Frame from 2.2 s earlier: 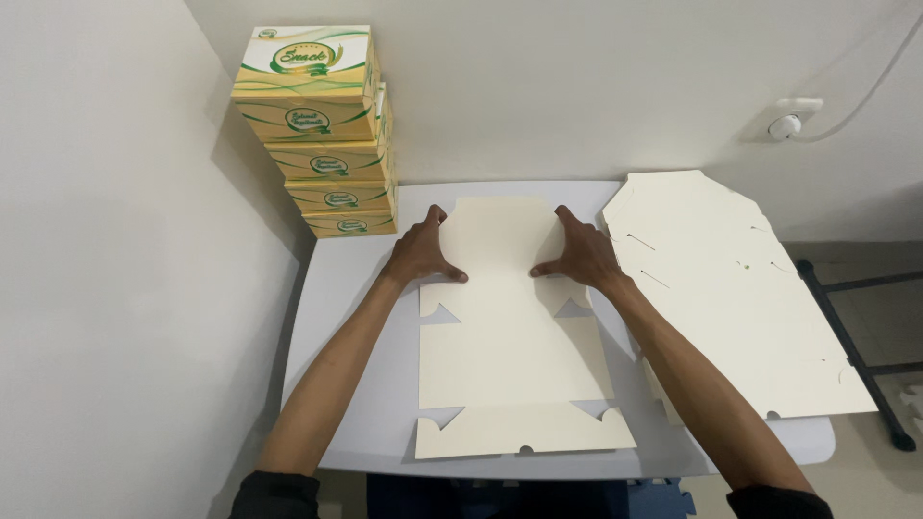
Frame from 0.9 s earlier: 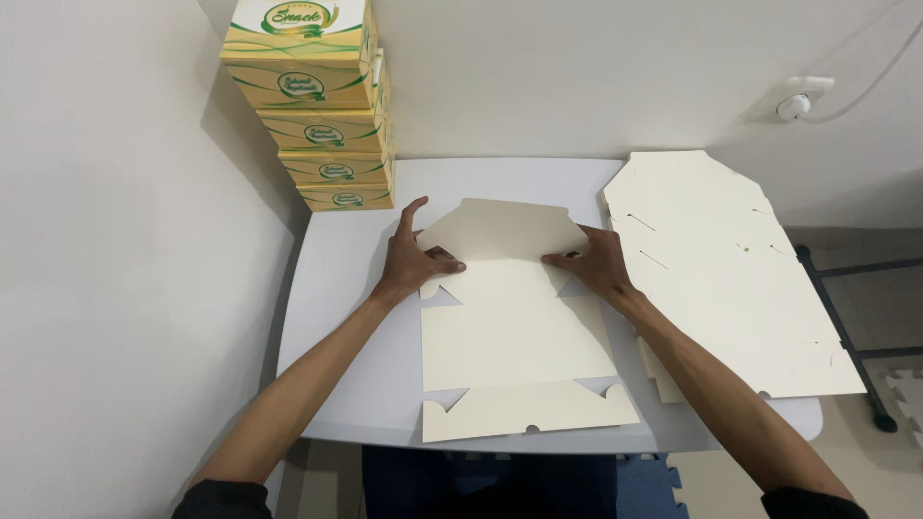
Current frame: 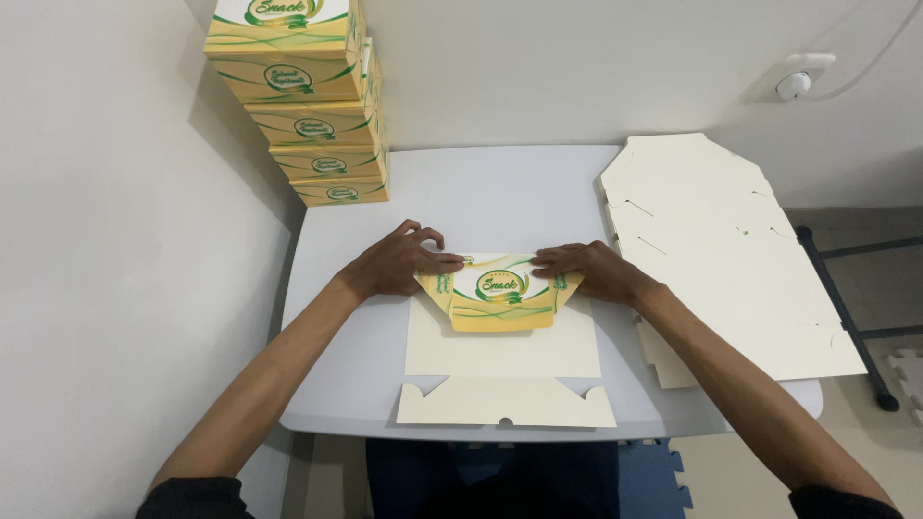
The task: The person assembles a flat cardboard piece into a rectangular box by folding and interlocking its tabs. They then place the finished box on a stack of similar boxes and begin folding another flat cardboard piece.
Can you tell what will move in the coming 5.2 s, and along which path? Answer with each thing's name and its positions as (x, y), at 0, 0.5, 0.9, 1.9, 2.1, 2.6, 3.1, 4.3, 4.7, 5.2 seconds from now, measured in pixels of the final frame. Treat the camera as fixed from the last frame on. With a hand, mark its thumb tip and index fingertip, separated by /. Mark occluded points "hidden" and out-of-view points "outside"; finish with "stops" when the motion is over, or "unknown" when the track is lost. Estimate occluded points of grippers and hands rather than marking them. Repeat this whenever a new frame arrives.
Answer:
cream die-cut cardboard snack box blank: (502, 306) (501, 303) (500, 304) (501, 286) (490, 287) (494, 277) (497, 305) (507, 304) (507, 303) (495, 309)
left hand: (423, 280)/(462, 270) (428, 284)/(460, 272) (438, 273)/(456, 255) (458, 258)/(450, 235) (454, 252)/(445, 229) (442, 256)/(433, 238) (420, 259)/(390, 210) (467, 343)/(472, 296) (473, 344)/(473, 296) (417, 283)/(484, 275)
right hand: (562, 287)/(533, 274) (576, 283)/(533, 276) (564, 269)/(541, 253) (566, 209)/(575, 196) (551, 241)/(567, 220) (546, 278)/(560, 240) (539, 270)/(526, 229) (621, 344)/(645, 304) (624, 386)/(629, 311) (644, 368)/(669, 329)

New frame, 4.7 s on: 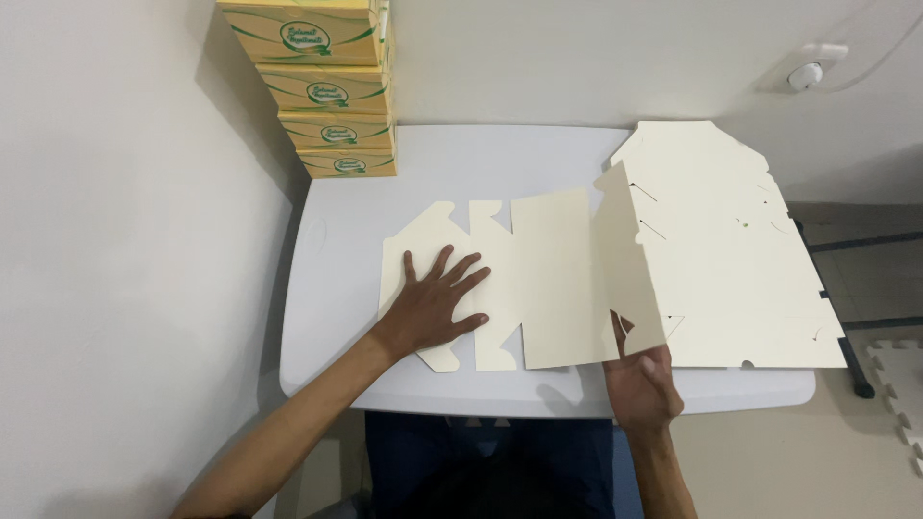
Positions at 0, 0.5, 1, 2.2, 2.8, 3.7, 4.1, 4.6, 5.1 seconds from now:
cream die-cut cardboard snack box blank: (521, 278) (507, 284) (494, 290) (499, 313) (500, 310) (504, 307) (506, 305) stops
left hand: (484, 318)/(484, 271) (429, 257)/(494, 251) (419, 277)/(433, 266) (417, 374)/(433, 351) (426, 366)/(449, 321) (416, 350)/(435, 313) (410, 343)/(436, 320) (466, 361)/(481, 317) (487, 365)/(488, 299)
right hand: (639, 359)/(642, 288) (654, 344)/(680, 307) (631, 379)/(587, 353) (575, 395)/(555, 349) (572, 370)/(551, 333) (578, 358)/(560, 313) (586, 349)/(552, 324) (556, 323)/(581, 269) (544, 305)/(584, 256)

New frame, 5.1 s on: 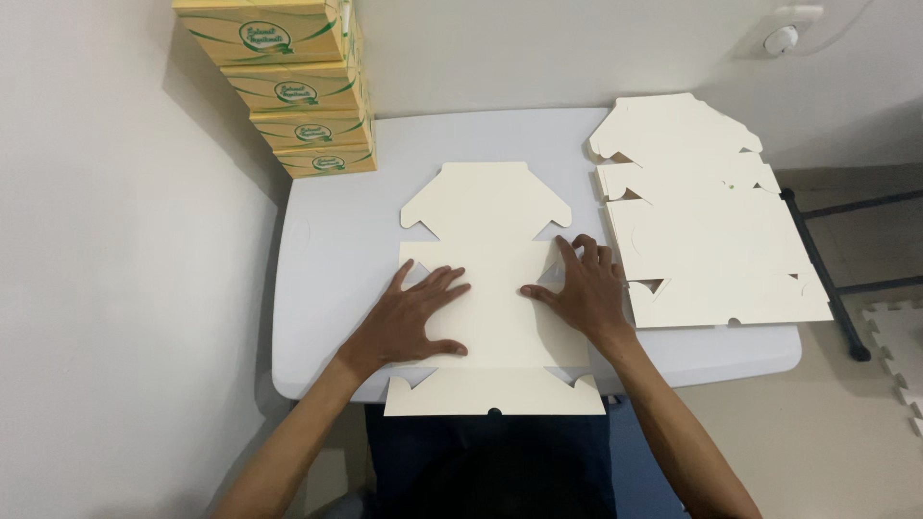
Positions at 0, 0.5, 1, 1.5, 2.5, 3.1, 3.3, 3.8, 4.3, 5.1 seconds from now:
left hand: (470, 352)/(469, 288) (440, 282)/(412, 241) (439, 285)/(411, 246) (479, 333)/(467, 277) (487, 343)/(535, 314) (517, 348)/(534, 305) (518, 349)/(532, 305) (488, 357)/(481, 272) (435, 360)/(406, 290) (387, 317)/(395, 275)
right hand: (524, 290)/(561, 239) (527, 297)/(558, 243) (521, 293)/(551, 235) (560, 319)/(583, 281) (582, 294)/(586, 269) (553, 302)/(555, 270) (526, 317)/(528, 282) (513, 333)/(505, 299) (488, 335)/(483, 297) (494, 329)/(482, 299)

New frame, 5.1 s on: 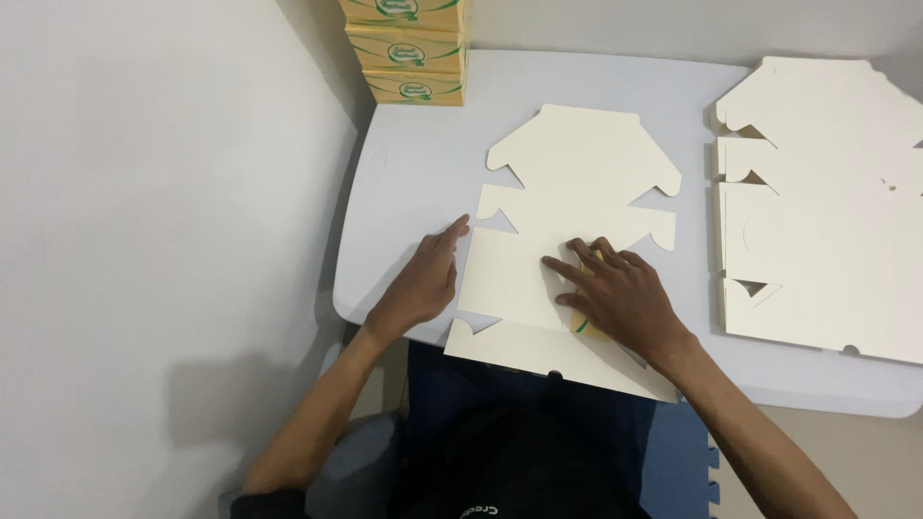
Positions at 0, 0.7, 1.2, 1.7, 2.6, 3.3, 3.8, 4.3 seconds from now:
cream die-cut cardboard snack box blank: (570, 242) (570, 244) (569, 247) (569, 281) (576, 206) (578, 195) stops
left hand: (450, 264)/(464, 223) (464, 247)/(487, 207) (471, 318)/(493, 245) (457, 372)/(482, 311) (497, 242)/(477, 204) (536, 218)/(516, 192) (535, 247)/(545, 216) (549, 249)/(556, 213)
right hand: (557, 298)/(550, 264) (561, 299)/(551, 265) (561, 300)/(548, 268) (565, 338)/(549, 305) (564, 257)/(540, 237) (547, 245)/(535, 224) (579, 237)/(576, 198) (565, 248)/(559, 214)

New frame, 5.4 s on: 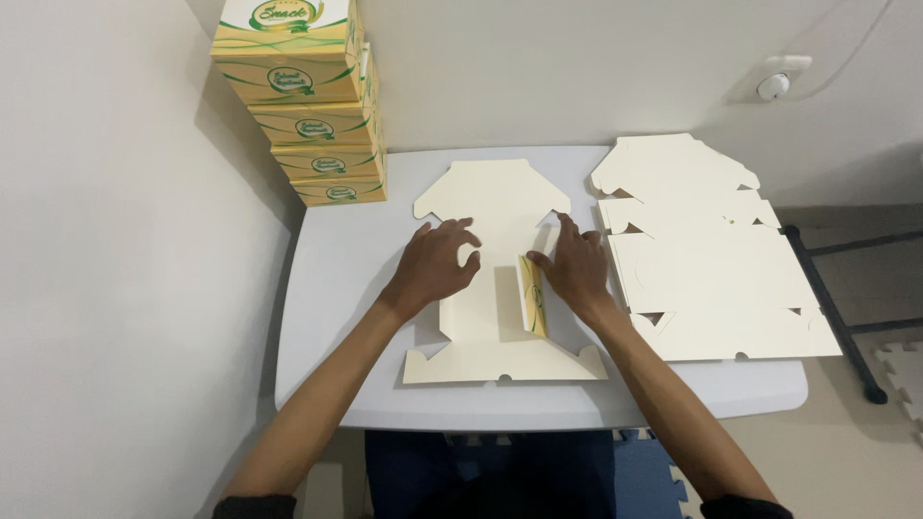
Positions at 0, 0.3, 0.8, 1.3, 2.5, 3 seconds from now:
left hand: (476, 258)/(479, 251) (497, 280)/(518, 252) (496, 288)/(517, 257) (496, 290)/(515, 258) (494, 289)/(510, 265) (491, 292)/(510, 267)
right hand: (533, 254)/(563, 216) (537, 256)/(570, 213) (541, 266)/(550, 227) (540, 266)/(554, 233) (557, 259)/(553, 231) (566, 258)/(554, 227)

